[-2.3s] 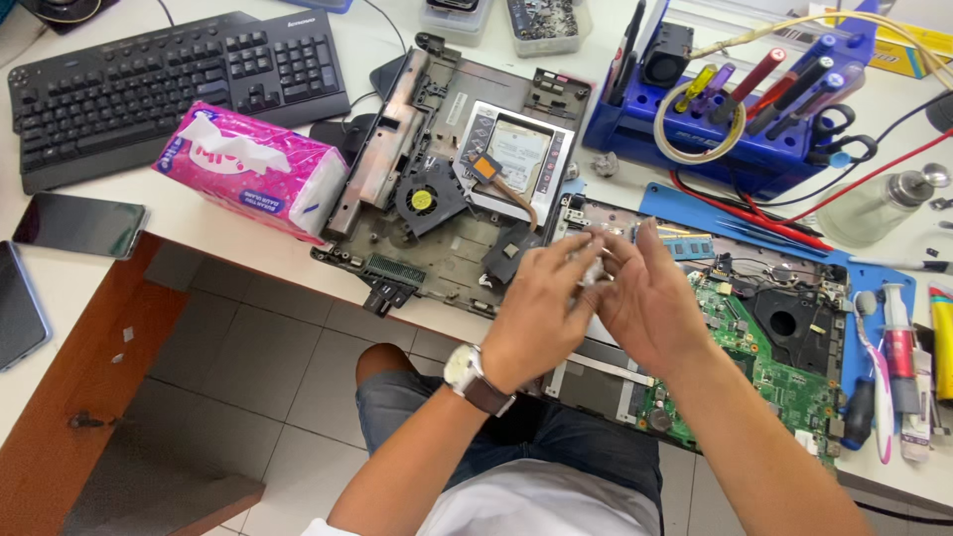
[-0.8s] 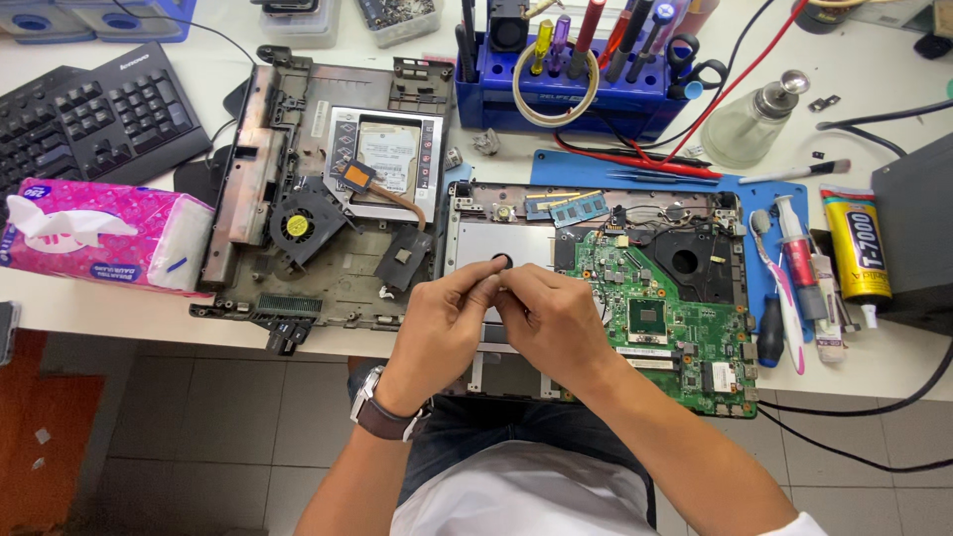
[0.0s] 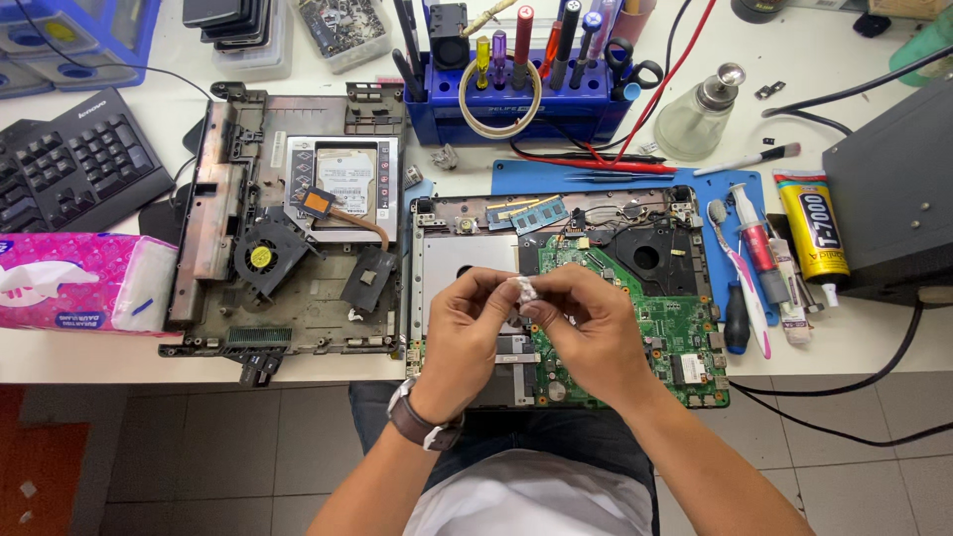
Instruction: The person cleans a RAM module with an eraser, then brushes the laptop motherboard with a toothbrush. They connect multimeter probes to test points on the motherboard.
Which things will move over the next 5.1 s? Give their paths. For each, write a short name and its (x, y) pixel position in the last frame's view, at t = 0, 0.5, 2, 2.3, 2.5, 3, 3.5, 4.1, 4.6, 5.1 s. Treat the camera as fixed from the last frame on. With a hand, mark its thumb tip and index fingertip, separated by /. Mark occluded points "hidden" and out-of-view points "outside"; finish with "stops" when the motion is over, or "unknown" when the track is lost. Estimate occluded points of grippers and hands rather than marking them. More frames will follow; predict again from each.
blue RAM module: (539, 216) (539, 216) (523, 222) (530, 219) (516, 200) (457, 237) (472, 229) stops
crumpled white tissue: (526, 290) (561, 278) (726, 229) stops
laptop bottom case with fan and drive: (290, 223) (290, 223) (290, 223) (290, 223) (290, 223) (290, 223) (290, 223) (275, 214) (268, 208) (273, 205)
left hand: (515, 283)/(524, 280) (547, 283)/(568, 261) (547, 335)/(531, 304) (490, 337)/(484, 315) (477, 337)/(472, 313) (448, 316)/(435, 287) (383, 353)/(378, 363) (353, 374)/(357, 364) (348, 317)/(339, 304) (347, 332)/(334, 324)
right hand: (526, 305)/(523, 285) (557, 280)/(561, 264) (554, 229)/(533, 212) (546, 221)/(536, 200) (536, 204)/(530, 195) (472, 224)/(469, 223) (413, 283)/(401, 274) (373, 284)/(367, 291) (353, 273)/(350, 277) (368, 271)/(369, 276)

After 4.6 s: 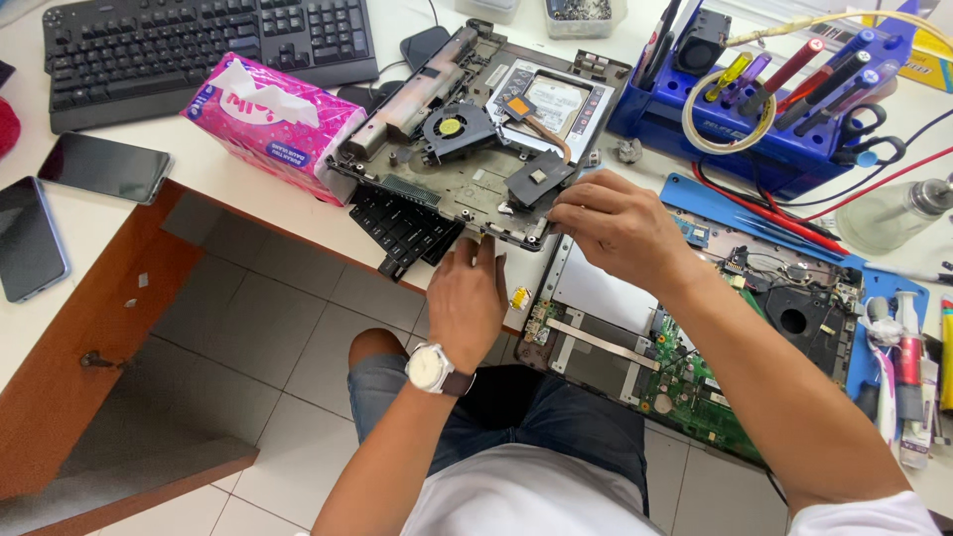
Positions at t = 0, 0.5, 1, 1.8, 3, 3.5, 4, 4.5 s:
blue RAM module: (691, 232) (691, 232) (691, 232) (676, 216) (622, 255) (642, 239) (638, 239) (636, 254)
eraser in yellow sleeve: hidden hidden (539, 247) (607, 219) (665, 237) (683, 249) (691, 256) (688, 245)
left hand: (499, 256)/(490, 242) (489, 269)/(481, 257) (538, 246)/(532, 238) (594, 204)/(595, 192) (607, 271)/(598, 263) (633, 257)/(634, 258) (622, 244)/(629, 238) (599, 233)/(626, 243)
right hand: (547, 217)/(543, 219) (549, 222)/(547, 228) (579, 242)/(572, 242) (685, 238)/(694, 217) (656, 234)/(665, 230) (680, 243)/(687, 236) (672, 261)/(685, 245) (673, 246)/(673, 228)

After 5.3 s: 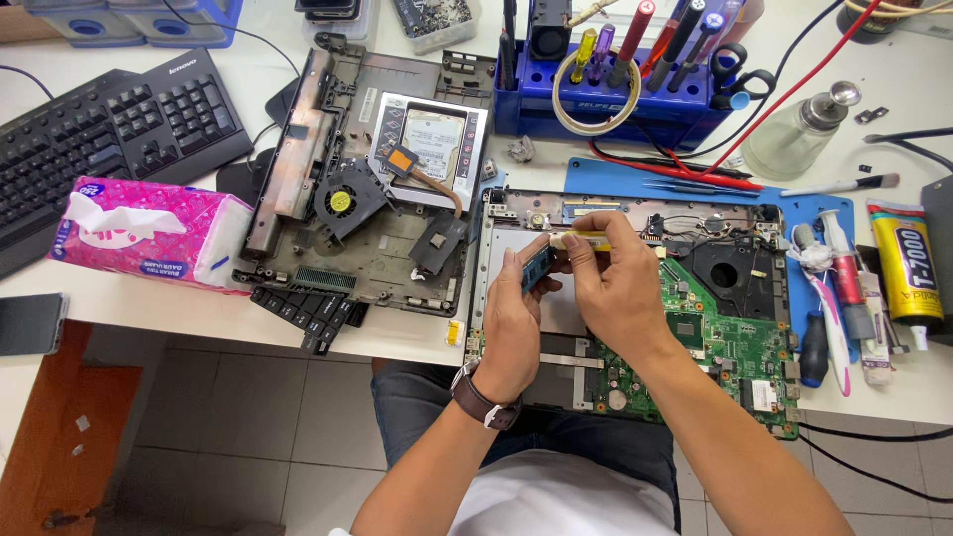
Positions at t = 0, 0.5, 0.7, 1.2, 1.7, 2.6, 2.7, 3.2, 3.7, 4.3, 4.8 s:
blue RAM module: (538, 268) (503, 269) (484, 274) (448, 283) (335, 377) (293, 405) (297, 396) (308, 381) (308, 393) (318, 377) (288, 369)
eraser in yellow sleeve: (581, 241) (541, 237) (520, 249) (472, 251) (361, 331) (310, 376) (312, 364) (312, 360) (317, 377) (309, 377) (293, 401)
left hand: (509, 258)/(549, 234) (476, 260)/(512, 226) (458, 263)/(494, 228) (418, 282)/(450, 242) (294, 381)/(323, 327) (260, 395)/(281, 349) (258, 392)/(276, 349) (259, 385)/(299, 335) (274, 383)/(307, 338) (282, 356)/(313, 321) (262, 381)/(293, 329)
right hand: (572, 234)/(572, 230) (522, 237)/(531, 222) (499, 252)/(507, 236) (459, 260)/(463, 240) (338, 328)/(344, 318) (293, 379)/(283, 374) (292, 368)/(287, 362) (290, 365)/(290, 355) (300, 381)/(297, 375) (291, 380)/(288, 379) (270, 409)/(273, 401)

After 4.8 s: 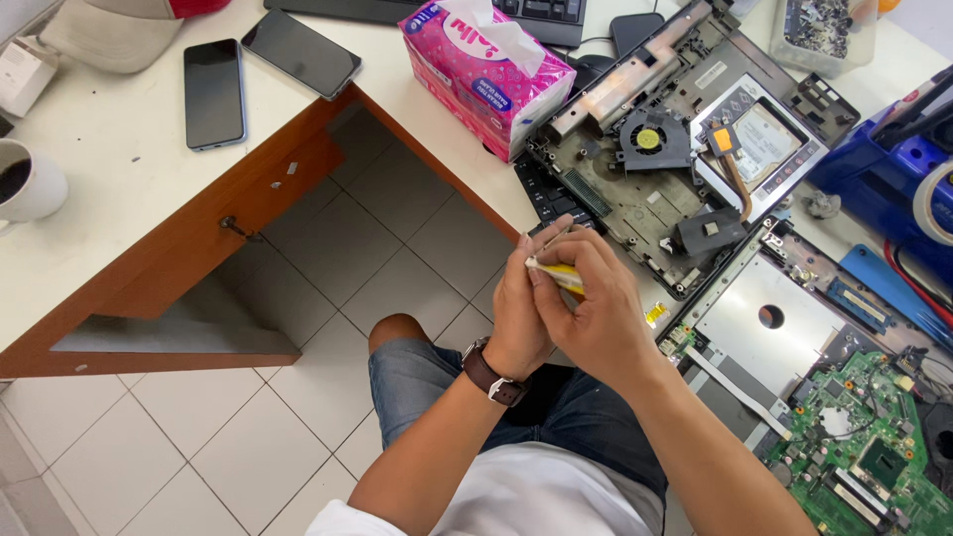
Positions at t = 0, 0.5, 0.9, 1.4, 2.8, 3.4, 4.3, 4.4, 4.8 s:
blue RAM module: (548, 246) (524, 269) (531, 246) hidden (513, 262) (511, 262) (509, 261) (505, 260) (467, 258)
eraser in yellow sleeve: (557, 274) (551, 271) (538, 279) (534, 274) (569, 233) (514, 277) (524, 273) stops
left hand: (533, 241)/(567, 217) (509, 244)/(553, 219) (505, 243)/(544, 218) (501, 241)/(541, 220) (476, 241)/(530, 226) (484, 241)/(527, 229) (491, 247)/(459, 192) (484, 239)/(460, 193) (417, 222)/(466, 195)
right hand: (533, 266)/(542, 262) (531, 266)/(537, 259) (512, 273)/(520, 267) (510, 268)/(517, 261) (551, 222)/(557, 219) (494, 268)/(500, 264) (525, 260)/(514, 242) (524, 259)/(516, 252) (508, 272)/(514, 245)

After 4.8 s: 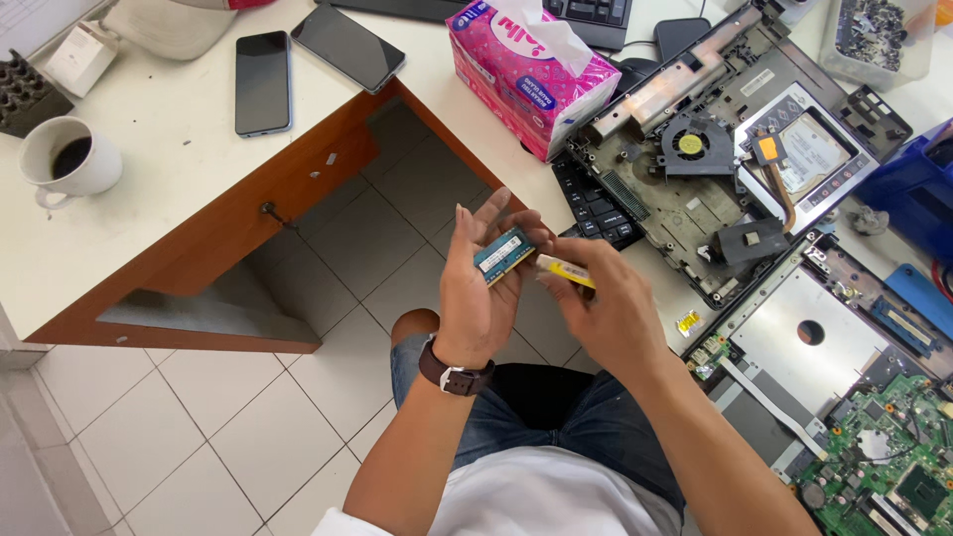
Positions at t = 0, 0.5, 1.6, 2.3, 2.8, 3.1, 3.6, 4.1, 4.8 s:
blue RAM module: (503, 255) (517, 247) (544, 256) (539, 263) (537, 264) (533, 264) (526, 262) (524, 262) (519, 268)
eraser in yellow sleeve: (566, 271) (588, 247) (602, 243) (593, 256) (597, 248) (571, 274) (557, 285) (544, 298) (538, 301)
left hand: (458, 217)/(506, 193) (468, 218)/(508, 182) (493, 238)/(542, 189) (474, 250)/(524, 192) (470, 252)/(522, 191) (463, 250)/(515, 190) (460, 245)/(508, 188) (462, 243)/(495, 186) (460, 247)/(496, 192)
right hand: (544, 271)/(551, 244) (601, 232)/(575, 234) (578, 250)/(587, 231) (569, 260)/(574, 246) (574, 254)/(577, 242) (547, 274)/(558, 258) (536, 288)/(543, 271) (523, 303)/(527, 285) (518, 306)/(525, 288)

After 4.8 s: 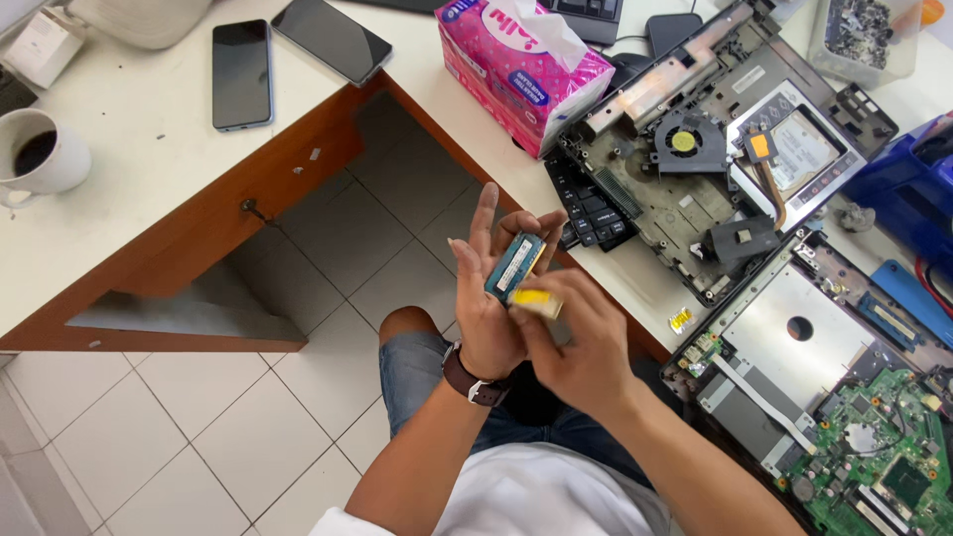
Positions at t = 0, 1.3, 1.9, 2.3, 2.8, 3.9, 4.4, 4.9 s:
blue RAM module: (514, 266) (522, 266) (523, 262) (518, 252) (523, 247) (502, 257) stops
eraser in yellow sleeve: (535, 301) (586, 245) (584, 242) (534, 295) (588, 264) (606, 294) (565, 277) (558, 266)
left hand: (454, 246)/(489, 188) (457, 246)/(506, 192) (460, 244)/(508, 189) (455, 233)/(501, 183) (494, 226)/(483, 177) (436, 272)/(508, 188) (439, 283)/(507, 197) (433, 283)/(517, 201)
right hand: (514, 307)/(521, 288) (565, 253)/(566, 236) (563, 248)/(569, 231) (510, 301)/(518, 279) (561, 273)/(557, 258) (563, 265)/(549, 281) (579, 255)/(545, 260) (534, 276)/(539, 256)

